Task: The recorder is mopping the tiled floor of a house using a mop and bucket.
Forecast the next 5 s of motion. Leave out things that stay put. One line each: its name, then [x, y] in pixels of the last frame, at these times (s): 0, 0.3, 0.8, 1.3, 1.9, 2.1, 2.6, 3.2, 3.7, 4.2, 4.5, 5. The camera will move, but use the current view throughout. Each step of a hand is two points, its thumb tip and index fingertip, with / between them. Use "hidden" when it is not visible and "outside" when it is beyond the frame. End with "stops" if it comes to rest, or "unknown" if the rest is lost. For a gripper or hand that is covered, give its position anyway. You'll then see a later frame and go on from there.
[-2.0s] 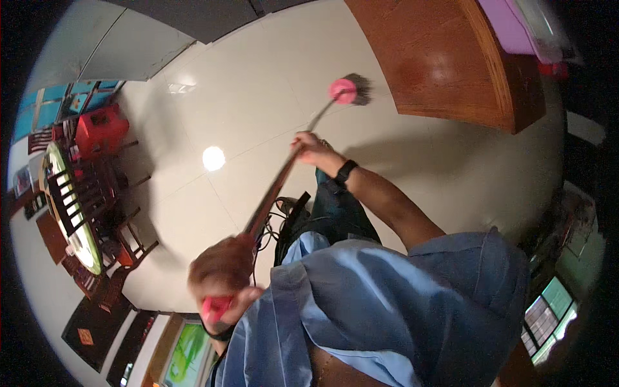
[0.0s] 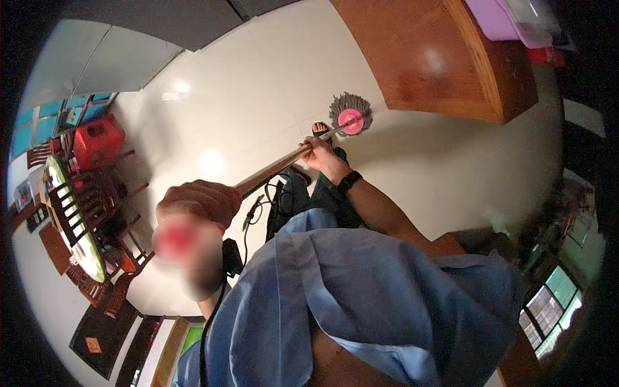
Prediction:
pink-headed mop with metal handle: [308, 149] [297, 129] [305, 97] [317, 140] [328, 118] [324, 135] [335, 128] [338, 134] [265, 174] [213, 219] [213, 183] [212, 169]
left hand: [218, 235]/[203, 234] [241, 244]/[222, 244] [236, 286]/[231, 258] [294, 287]/[278, 273] [334, 267]/[305, 252] [322, 310]/[295, 291] [351, 287]/[321, 279] [349, 296]/[322, 290] [216, 327]/[217, 324] outside [138, 361]/[145, 349] [129, 275]/[136, 263]
right hand: [305, 135]/[305, 138] [294, 116]/[297, 118] [297, 88]/[301, 94] [312, 120]/[314, 126] [311, 99]/[315, 106] [307, 116]/[311, 123] [319, 108]/[320, 116] [322, 119]/[324, 126] [259, 160]/[263, 163] [201, 207]/[207, 210] [266, 143]/[267, 148] [346, 104]/[346, 108]

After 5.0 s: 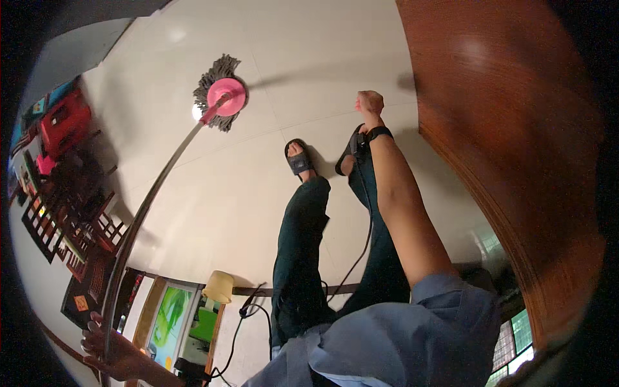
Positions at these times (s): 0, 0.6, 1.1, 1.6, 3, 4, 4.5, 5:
pink-headed mop with metal handle: [153, 191] hidden hidden [162, 171] [279, 184] [131, 157] [131, 194] [78, 290]
right hand: [365, 91]/[363, 96] [363, 79]/[367, 83] [364, 78]/[370, 81] [372, 78]/[374, 82] [328, 88]/[338, 98] [206, 87]/[219, 80] [189, 136]/[192, 130] [142, 150]/[151, 142]

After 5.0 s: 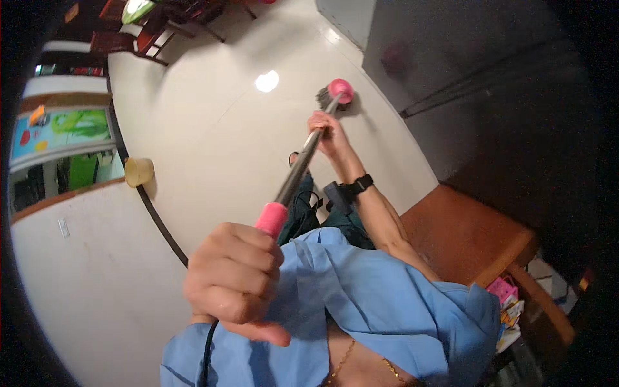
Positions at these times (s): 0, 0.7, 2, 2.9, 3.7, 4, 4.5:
pink-headed mop with metal handle: [318, 133] [244, 149] [254, 193] [181, 231] [152, 152] [136, 147] [163, 132]
left hand: [287, 341]/[248, 301] [155, 236]/[155, 243] [175, 255]/[190, 262] [154, 336]/[158, 330] [100, 185]/[105, 199] [104, 169]/[104, 189] [97, 179]/[104, 189]
right hand: [319, 111]/[326, 118] [271, 145]/[280, 144] [299, 184]/[303, 183] [217, 193]/[224, 188] [187, 147]/[190, 143] [165, 142]/[170, 135] [213, 114]/[214, 108]

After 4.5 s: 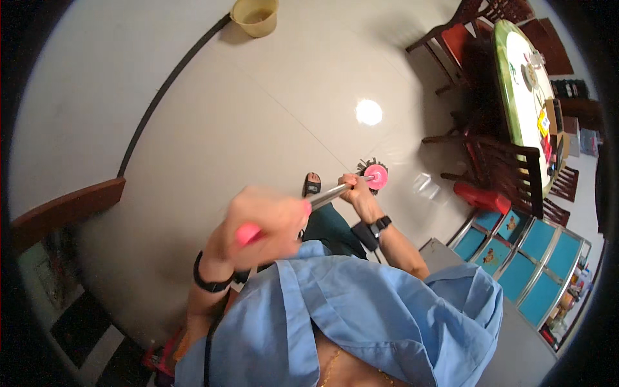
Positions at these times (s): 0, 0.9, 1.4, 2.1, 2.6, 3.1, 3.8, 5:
pink-headed mop with metal handle: [343, 188] [273, 174] [246, 323] [261, 308] [278, 225] [262, 302] [273, 210] [298, 104]
left hand: [302, 248]/[277, 242] outside/[236, 368] outside outside [281, 346]/[281, 343] outside [233, 369]/[228, 357] [196, 40]/[179, 76]
right hand: [348, 173]/[355, 178] [296, 125]/[304, 133] [252, 292]/[255, 291] [269, 276]/[270, 275] [289, 176]/[293, 176] [267, 271]/[267, 273] [280, 187]/[287, 188] [310, 134]/[315, 131]

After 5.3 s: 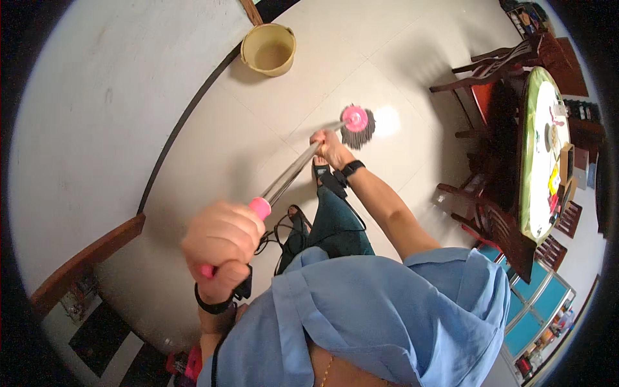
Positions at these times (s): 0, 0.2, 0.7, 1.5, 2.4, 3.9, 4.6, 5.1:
pink-headed mop with metal handle: [316, 146] [318, 106] [321, 139] [291, 175] [236, 272] [326, 209] [319, 209] [319, 163]
left hand: [248, 273]/[241, 265] [290, 217]/[269, 220] [176, 352]/[183, 312] [193, 344]/[205, 336] [191, 385]/[207, 384] [392, 343]/[364, 329] [358, 353]/[321, 346] [344, 302]/[308, 301]
right hand: [318, 131]/[325, 134] [315, 95]/[322, 99] [329, 134]/[339, 137] [304, 137]/[312, 141] [242, 253]/[242, 253] [330, 158]/[331, 159] [321, 158]/[329, 162] [325, 130]/[332, 137]

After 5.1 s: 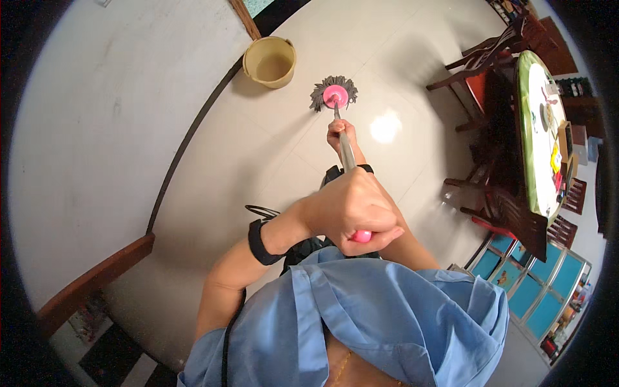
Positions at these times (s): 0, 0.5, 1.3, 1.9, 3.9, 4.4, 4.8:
pink-headed mop with metal handle: [342, 135] [365, 79] outside outside outside outside outside
left hand: [391, 223]/[362, 224] [460, 99]/[431, 99] outside outside unknown
right hand: [338, 119]/[344, 124] [348, 81]/[356, 85] [331, 21]/[338, 21] [296, 16]/[301, 15] outside outside outside

